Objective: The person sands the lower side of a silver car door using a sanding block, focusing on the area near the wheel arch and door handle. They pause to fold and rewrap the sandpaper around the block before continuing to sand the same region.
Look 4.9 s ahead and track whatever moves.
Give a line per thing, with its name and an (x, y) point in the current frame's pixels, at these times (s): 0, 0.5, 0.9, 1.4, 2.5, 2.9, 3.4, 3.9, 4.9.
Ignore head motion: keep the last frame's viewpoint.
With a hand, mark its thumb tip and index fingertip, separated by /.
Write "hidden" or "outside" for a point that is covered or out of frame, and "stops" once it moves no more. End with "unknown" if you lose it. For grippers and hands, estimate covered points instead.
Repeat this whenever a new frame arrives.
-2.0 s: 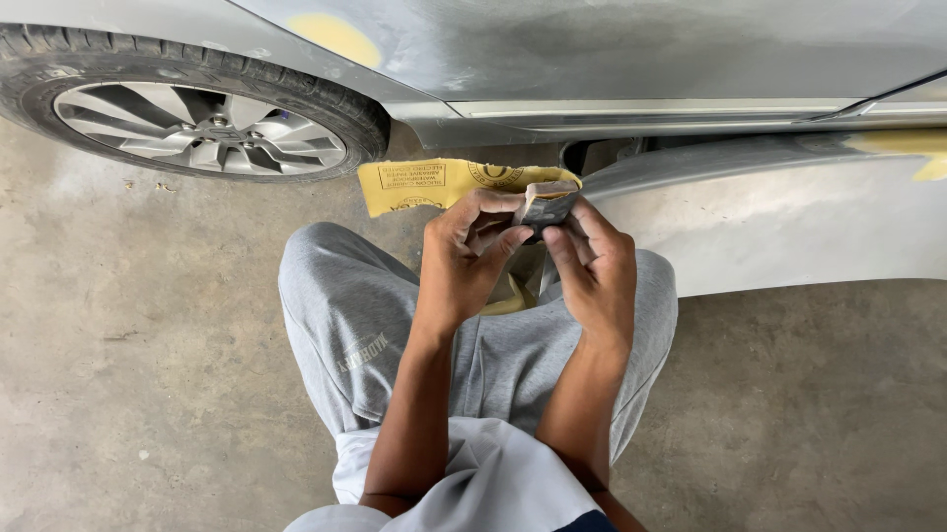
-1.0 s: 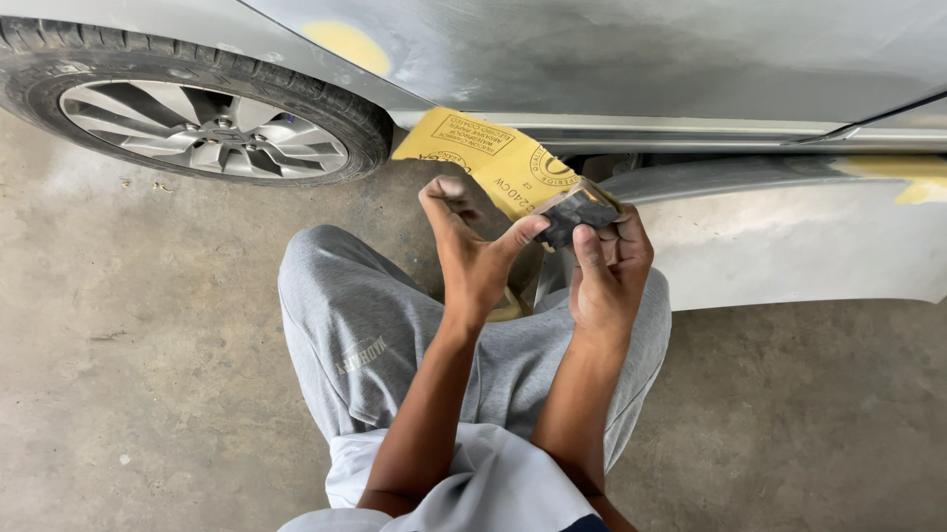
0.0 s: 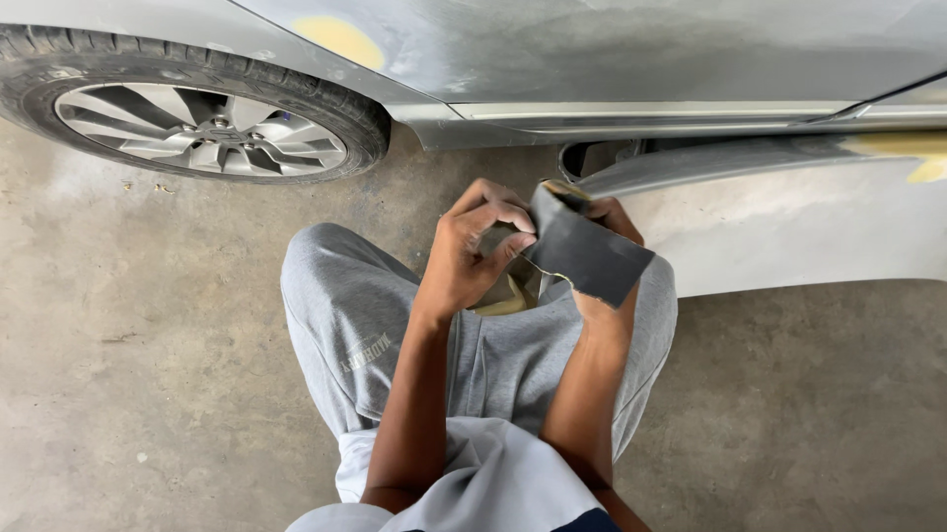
grey sandpaper strip with yellow backing: (583, 248) (555, 200) (502, 199) (517, 206) (525, 218) (517, 186) (473, 187) (540, 239) (544, 227)
small brown sanding block: (565, 211) (511, 207) (499, 204) (516, 207) (533, 225) (503, 209) (457, 206) (510, 233) (509, 222)
left hand: (538, 239)/(533, 222) (518, 233)/(485, 161) (523, 221)/(496, 168) (545, 243)/(517, 165) (552, 273)/(512, 160) (530, 247)/(487, 149) (475, 220)/(443, 164) (549, 259)/(517, 197) (554, 237)/(524, 185)
right hand: (573, 223)/(575, 216) (603, 207)/(608, 194) (499, 263)/(520, 202) (507, 263)/(534, 211) (576, 265)/(557, 228) (504, 263)/(533, 237) (486, 258)/(495, 196) (540, 237)/(572, 234) (587, 231)/(592, 230)

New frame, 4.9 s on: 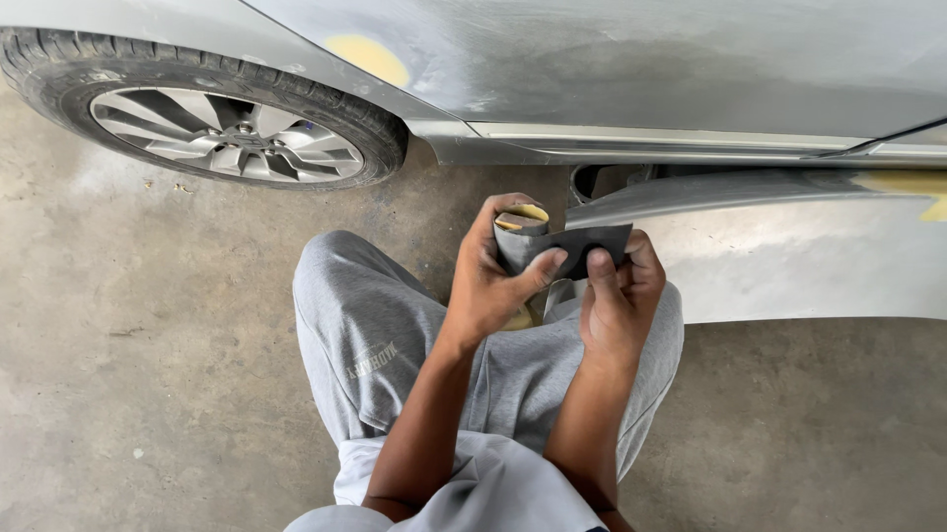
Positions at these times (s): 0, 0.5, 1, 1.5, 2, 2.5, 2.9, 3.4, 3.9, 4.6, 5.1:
grey sandpaper strip with yellow backing: (556, 247) (551, 247) (529, 251) (510, 237) (481, 257) (576, 235) (521, 230) (451, 251) (466, 248) (493, 220) (528, 216)
small brown sanding block: (522, 239) (513, 242) (517, 252) (501, 235) (478, 254) (576, 235) (519, 230) (451, 251) (463, 248) (496, 220) (530, 217)
left hand: (566, 257)/(539, 205) (546, 263)/(509, 194) (548, 267)/(521, 233) (532, 240)/(502, 210) (428, 219)/(470, 232) (392, 222)/(485, 161) (466, 238)/(499, 175) (428, 228)/(447, 196) (446, 229)/(465, 195) (505, 227)/(487, 169) (529, 245)/(514, 193)
right hand: (598, 253)/(602, 253) (592, 251)/(590, 253) (555, 232)/(554, 238) (524, 237)/(520, 237) (467, 264)/(496, 247) (581, 249)/(572, 219) (540, 245)/(546, 228) (527, 286)/(522, 251) (483, 270)/(497, 235) (505, 283)/(529, 213) (528, 254)/(541, 205)

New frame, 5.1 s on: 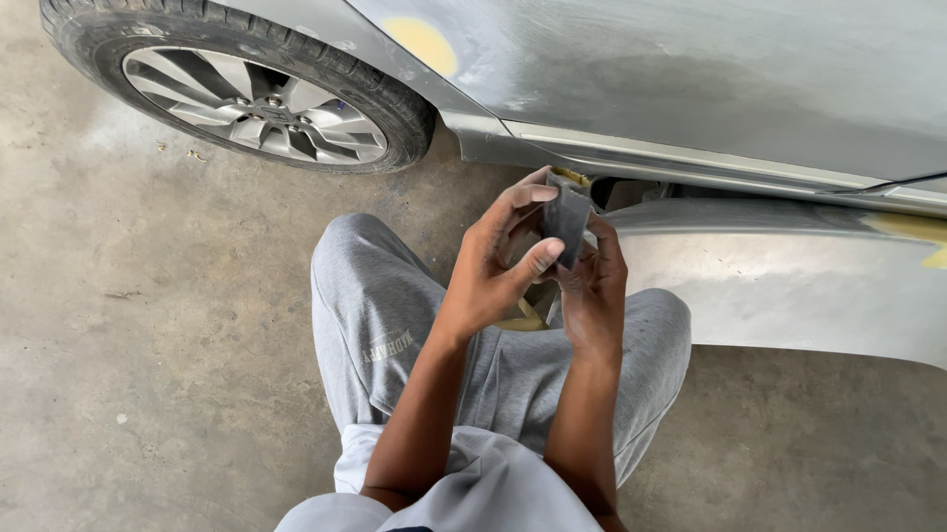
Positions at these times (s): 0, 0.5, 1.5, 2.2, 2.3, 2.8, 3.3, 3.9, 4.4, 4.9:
grey sandpaper strip with yellow backing: (564, 220) (570, 213) (566, 222) (576, 244) (578, 242) (580, 232) (614, 243) (611, 252) (563, 231) (524, 245)
small brown sanding block: (565, 222) (579, 214) (569, 222) (576, 244) (578, 242) (580, 232) (614, 243) (614, 254) (559, 222) (523, 223)
left hand: (565, 248)/(554, 196) (542, 240)/(529, 206) (555, 239)/(542, 172) (573, 256)/(559, 223) (573, 258)/(561, 227) (570, 253)/(565, 212) (609, 282)/(609, 212) (587, 279)/(608, 220) (559, 258)/(560, 202) (501, 218)/(519, 192)
right hand: (558, 258)/(573, 211) (598, 251)/(581, 217) (557, 249)/(592, 226) (552, 267)/(597, 214) (558, 260)/(596, 212) (557, 266)/(619, 206) (631, 265)/(651, 211) (598, 284)/(634, 228) (563, 247)/(594, 232) (530, 286)/(537, 268)

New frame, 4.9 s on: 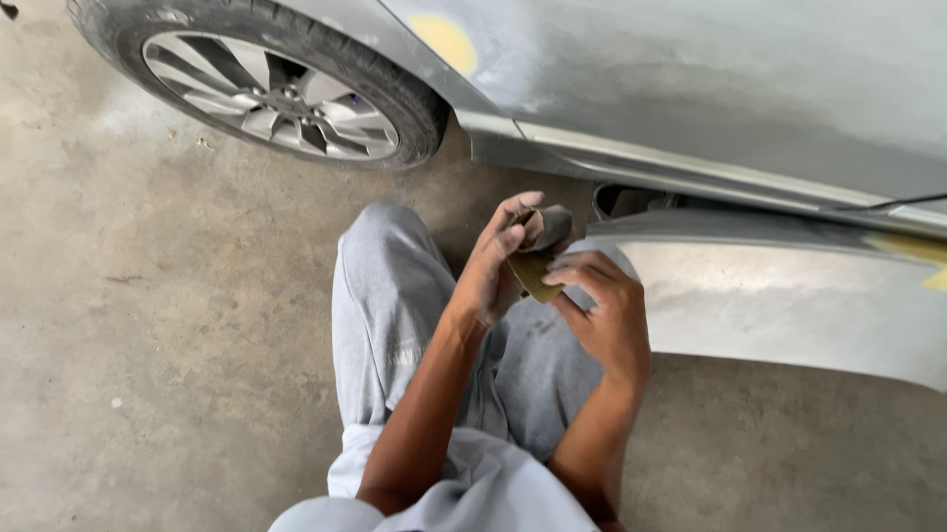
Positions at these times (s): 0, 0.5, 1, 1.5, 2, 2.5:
grey sandpaper strip with yellow backing: (540, 251) (556, 262) (586, 262) (576, 263) (571, 234) (565, 254)
small brown sanding block: (540, 229) (560, 245) (598, 250) (595, 270) (588, 258) (609, 260)
left hand: (519, 223)/(537, 197) (542, 241)/(570, 215) (575, 260)/(583, 222) (585, 288)/(577, 240) (566, 254)/(557, 205) (551, 272)/(551, 246)
right hand: (543, 293)/(552, 275) (549, 264)/(585, 237) (604, 269)/(626, 240) (620, 252)/(620, 233) (569, 261)/(622, 221) (585, 266)/(632, 227)

